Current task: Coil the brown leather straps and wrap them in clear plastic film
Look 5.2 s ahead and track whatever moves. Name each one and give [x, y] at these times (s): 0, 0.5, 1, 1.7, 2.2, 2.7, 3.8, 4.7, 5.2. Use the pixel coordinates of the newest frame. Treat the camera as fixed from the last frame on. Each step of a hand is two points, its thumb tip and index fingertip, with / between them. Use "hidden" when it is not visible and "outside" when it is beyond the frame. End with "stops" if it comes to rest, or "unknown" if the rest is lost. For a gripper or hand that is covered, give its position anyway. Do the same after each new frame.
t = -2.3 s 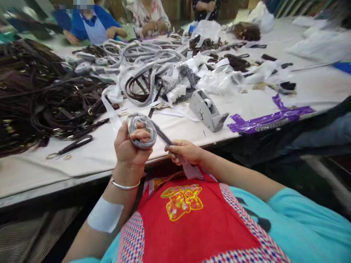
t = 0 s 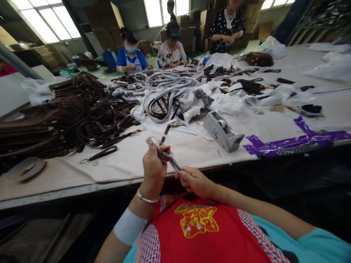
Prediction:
brown leather strap in clear plastic sleeve: [163, 153] [175, 162] [179, 174] [187, 177] [189, 178] [187, 183] [186, 193] [186, 199] [188, 194]
left hand: [153, 140]/[160, 143] [182, 174]/[185, 166] [184, 197]/[185, 183] [195, 202]/[196, 176] [192, 188]/[197, 181] [191, 194]/[197, 185] [183, 198]/[190, 204] [187, 194]/[183, 209] [188, 198]/[186, 208]
right hand: [180, 171]/[179, 178] [180, 176]/[184, 183] [183, 193]/[188, 193] [191, 178]/[194, 188] [190, 176]/[195, 182] [189, 185]/[195, 184] [194, 197]/[184, 176] [188, 206]/[184, 195] [187, 201]/[186, 192]

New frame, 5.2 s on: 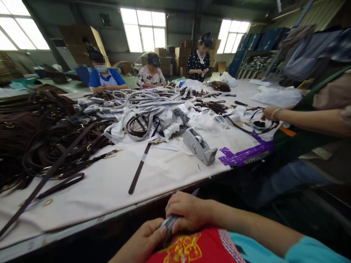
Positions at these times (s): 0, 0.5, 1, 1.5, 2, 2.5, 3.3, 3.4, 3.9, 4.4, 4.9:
brown leather strap in clear plastic sleeve: [171, 223] [166, 219] [158, 216] [167, 218] [154, 216] [157, 200] [156, 196] [159, 197] [167, 224] [175, 226] [169, 222]
small white paper strip: hidden hidden [152, 142] [169, 157] [166, 155] [168, 199] [162, 202] [162, 206] [172, 219] [174, 224] [172, 220]
left hand: [170, 227]/[169, 241] [158, 230]/[156, 243] [151, 226]/[151, 237] [159, 227]/[158, 240] [150, 223]/[150, 237] [151, 195]/[153, 202] [156, 199]/[156, 203] [158, 200]/[158, 204] [172, 230]/[176, 231] [177, 230]/[178, 233] [176, 224]/[170, 235]
right hand: [170, 232]/[169, 220] [159, 149]/[161, 144] [152, 144]/[154, 141] [178, 168]/[178, 169] [172, 158]/[172, 161] [176, 200]/[180, 203] [168, 221]/[163, 201] [172, 222]/[162, 214] [172, 221]/[172, 212] [174, 220]/[172, 224] [172, 220]/[177, 223]

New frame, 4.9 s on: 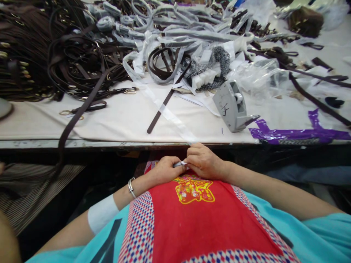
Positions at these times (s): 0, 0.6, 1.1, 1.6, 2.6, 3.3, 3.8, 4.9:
brown leather strap in clear plastic sleeve: [182, 164] [187, 152] [190, 150] [190, 148] [184, 142] [184, 132] [184, 134] [190, 144]
small white paper strip: [184, 164] [181, 150] [182, 147] [182, 146] [175, 136] [185, 136] [186, 138] [189, 141]
left hand: [187, 167]/[180, 172] [183, 154]/[182, 158] [183, 152]/[186, 152] [184, 150]/[187, 145] [176, 140]/[180, 140] [185, 143]/[189, 141] [185, 143]/[189, 142] [193, 151]/[193, 143]
right hand: [185, 164]/[188, 167] [202, 152]/[200, 153] [251, 99]/[247, 105] [246, 101]/[246, 107] [240, 133]/[239, 139] [189, 139]/[192, 149] [187, 141]/[191, 149] [193, 147]/[193, 153]

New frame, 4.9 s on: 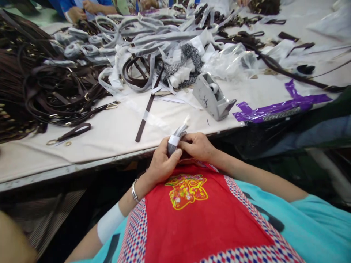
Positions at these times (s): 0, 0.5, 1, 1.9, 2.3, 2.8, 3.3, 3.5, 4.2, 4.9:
brown leather strap in clear plastic sleeve: [175, 142] [159, 136] [153, 143] [170, 130] [163, 115] [155, 98] [168, 119] [180, 136] [180, 156] [181, 156]
small white paper strip: [174, 140] [151, 135] [141, 143] [164, 130] [158, 115] [152, 99] [161, 120] [173, 138] [178, 158] hidden
pink thread snips: hidden hidden hidden [180, 134] [194, 142] [198, 136] [211, 116] [205, 112] [195, 136] [192, 141]
left hand: [178, 149]/[177, 141] [163, 140]/[159, 136] [151, 144]/[151, 139] [155, 141]/[156, 130] unknown

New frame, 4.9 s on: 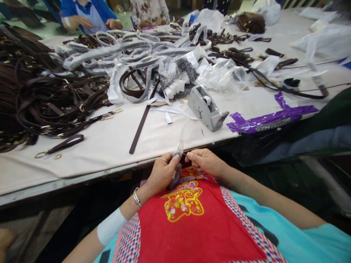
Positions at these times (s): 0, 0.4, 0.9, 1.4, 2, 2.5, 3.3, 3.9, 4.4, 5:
pink thread snips: [186, 155] [187, 156] [186, 155] [184, 151] [189, 150] [181, 147] [182, 154] stops
left hand: [180, 155]/[182, 161] [184, 156]/[185, 162] [184, 158]/[186, 164] [185, 159]/[186, 166] [173, 155]/[174, 159] [177, 156]/[177, 163] [173, 154]/[172, 165] [173, 155]/[173, 165] [176, 155]/[175, 165] [178, 157]/[180, 159]
right hand: [186, 154]/[188, 164] [187, 154]/[189, 164] [185, 154]/[189, 164] [185, 150]/[189, 160] [184, 152]/[186, 159] [180, 155]/[181, 159] [182, 153]/[185, 166] [181, 152]/[183, 164] [182, 154]/[183, 164] [181, 155]/[187, 165]

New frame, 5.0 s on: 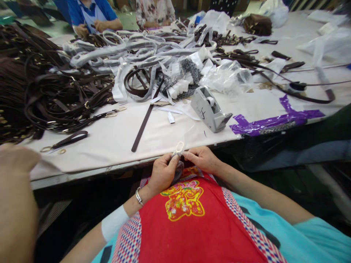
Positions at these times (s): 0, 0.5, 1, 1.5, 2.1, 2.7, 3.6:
brown leather strap in clear plastic sleeve: [178, 167] [176, 167] [185, 168] [178, 169] [180, 167] [182, 167] [185, 167]
pink thread snips: [184, 153] [195, 143] [192, 137] [189, 162] [187, 155] [187, 155] hidden
left hand: [180, 157]/[182, 159] [180, 159]/[181, 164] [185, 168]/[186, 171] [172, 154]/[175, 162] [177, 159]/[179, 163] [178, 158]/[180, 163] [185, 164]/[182, 172]
right hand: [183, 155]/[189, 165] [196, 139]/[192, 149] [185, 140]/[192, 143] [190, 156]/[190, 169] [187, 154]/[194, 168] [188, 153]/[192, 168] [189, 158]/[186, 168]

